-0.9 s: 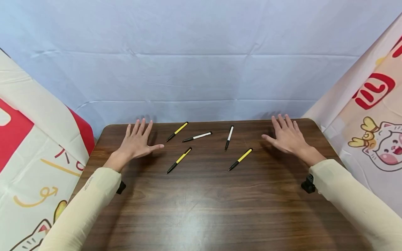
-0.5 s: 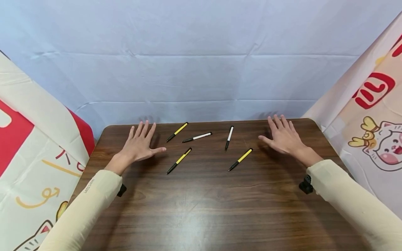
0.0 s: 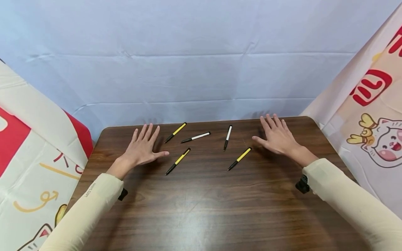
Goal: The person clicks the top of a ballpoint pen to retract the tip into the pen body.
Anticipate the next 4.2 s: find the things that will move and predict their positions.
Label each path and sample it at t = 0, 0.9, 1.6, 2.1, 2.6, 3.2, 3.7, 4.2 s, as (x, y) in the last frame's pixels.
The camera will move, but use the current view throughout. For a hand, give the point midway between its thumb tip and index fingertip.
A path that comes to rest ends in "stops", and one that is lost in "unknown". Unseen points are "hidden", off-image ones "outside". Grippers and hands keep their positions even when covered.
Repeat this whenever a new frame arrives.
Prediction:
right hand: (261, 127) (247, 133) (232, 139) (222, 144) (215, 147) (205, 148) (201, 149) (195, 149)

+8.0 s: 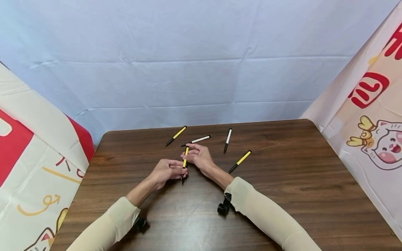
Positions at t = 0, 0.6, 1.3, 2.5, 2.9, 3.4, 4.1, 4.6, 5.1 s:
yellow and black ballpoint pen: (185, 165) (184, 166) (179, 165) (164, 169) (162, 170) (160, 171) stops
left hand: (190, 168) (189, 168) (184, 168) (170, 173) (168, 173) (166, 174) (165, 176) (164, 175) (163, 172)
right hand: (189, 150) (188, 151) (183, 150) (169, 155) (169, 156) (168, 157) (166, 159) (166, 160) (171, 155)

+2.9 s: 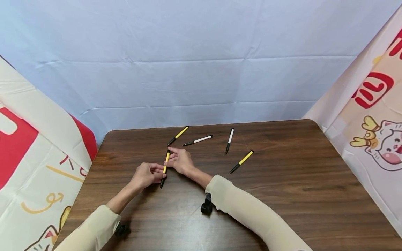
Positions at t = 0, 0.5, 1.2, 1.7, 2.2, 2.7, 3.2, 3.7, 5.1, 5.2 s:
left hand: (170, 173) (168, 174) (167, 175) (166, 175) (165, 171) (165, 161) (168, 149) (171, 143) (176, 138) (176, 139)
right hand: (171, 155) (170, 157) (168, 159) (168, 160) (173, 155) (179, 146) (184, 139) (186, 134) (189, 127) (189, 127)

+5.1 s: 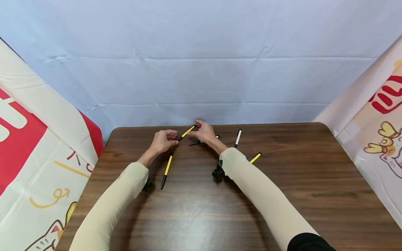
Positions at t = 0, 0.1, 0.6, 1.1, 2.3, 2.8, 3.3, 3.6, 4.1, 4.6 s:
yellow and black ballpoint pen: (185, 135) (185, 135) (185, 134) (185, 134) (189, 134) (191, 135) (190, 139) (191, 142) (193, 146) (194, 149)
left hand: (182, 137) (182, 138) (183, 138) (184, 139) (190, 140) (193, 143) (196, 146) (196, 147) (197, 150) (199, 152)

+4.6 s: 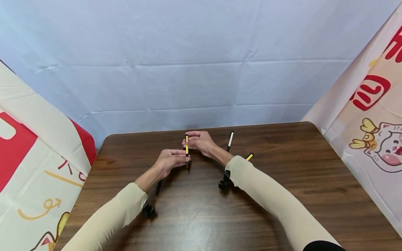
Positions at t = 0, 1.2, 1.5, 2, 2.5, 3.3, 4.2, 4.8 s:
yellow and black ballpoint pen: (187, 152) (186, 156) (186, 156) (185, 159) (181, 164) (177, 170) (175, 173) (174, 176)
left hand: (193, 155) (191, 159) (191, 159) (190, 162) (187, 168) (183, 175) (181, 179) (179, 182)
right hand: (190, 137) (190, 141) (190, 141) (189, 143) (186, 148) (182, 155) (180, 159) (178, 163)

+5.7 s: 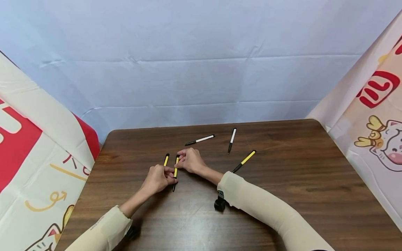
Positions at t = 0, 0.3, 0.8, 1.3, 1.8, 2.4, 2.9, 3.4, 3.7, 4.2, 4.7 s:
left hand: (181, 178) (181, 177) (181, 173) (184, 161) (187, 154) (193, 148) (194, 144) (195, 141) stops
right hand: (181, 160) (181, 160) (186, 160) (194, 156) (203, 153) (212, 149) (216, 143) (217, 139) (217, 138) stops

